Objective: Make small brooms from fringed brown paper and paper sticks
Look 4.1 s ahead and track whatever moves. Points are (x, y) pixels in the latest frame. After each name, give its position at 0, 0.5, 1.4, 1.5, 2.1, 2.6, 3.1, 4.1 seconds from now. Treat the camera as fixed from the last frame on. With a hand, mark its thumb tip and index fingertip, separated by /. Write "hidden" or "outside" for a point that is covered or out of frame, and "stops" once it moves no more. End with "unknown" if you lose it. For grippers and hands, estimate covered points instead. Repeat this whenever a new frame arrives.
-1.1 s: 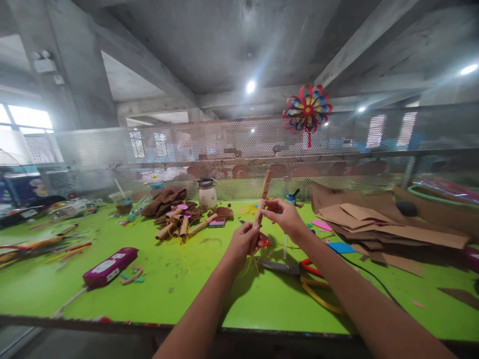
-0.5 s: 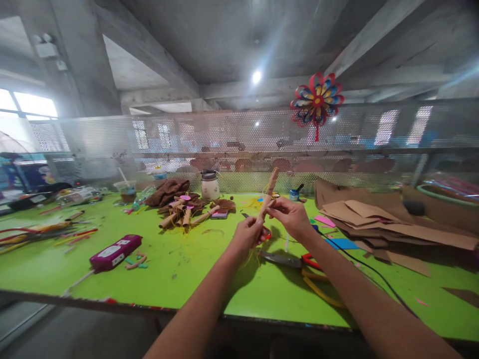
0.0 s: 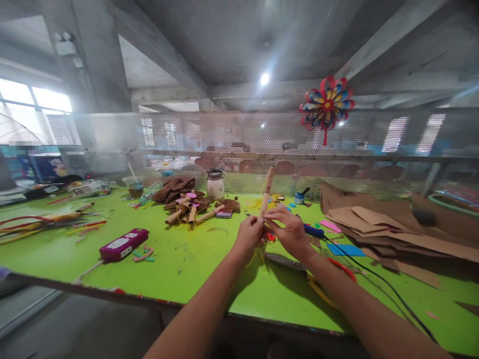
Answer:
small brown paper broom with rolled paper handle: (265, 201) (263, 201) (264, 199) (264, 199) (267, 204) (269, 203) (259, 202) (255, 196)
left hand: (266, 219)/(264, 225) (267, 223)/(265, 225) (267, 222)/(264, 225) (266, 220)/(265, 222) (261, 216)/(267, 220) (266, 217)/(272, 221) (260, 214)/(264, 218) (258, 207)/(254, 212)
right hand: (268, 220)/(264, 219) (267, 220)/(262, 218) (268, 222)/(262, 217) (272, 222)/(266, 209) (269, 214)/(266, 224) (266, 216)/(263, 219) (266, 218)/(274, 235) (286, 192)/(282, 192)

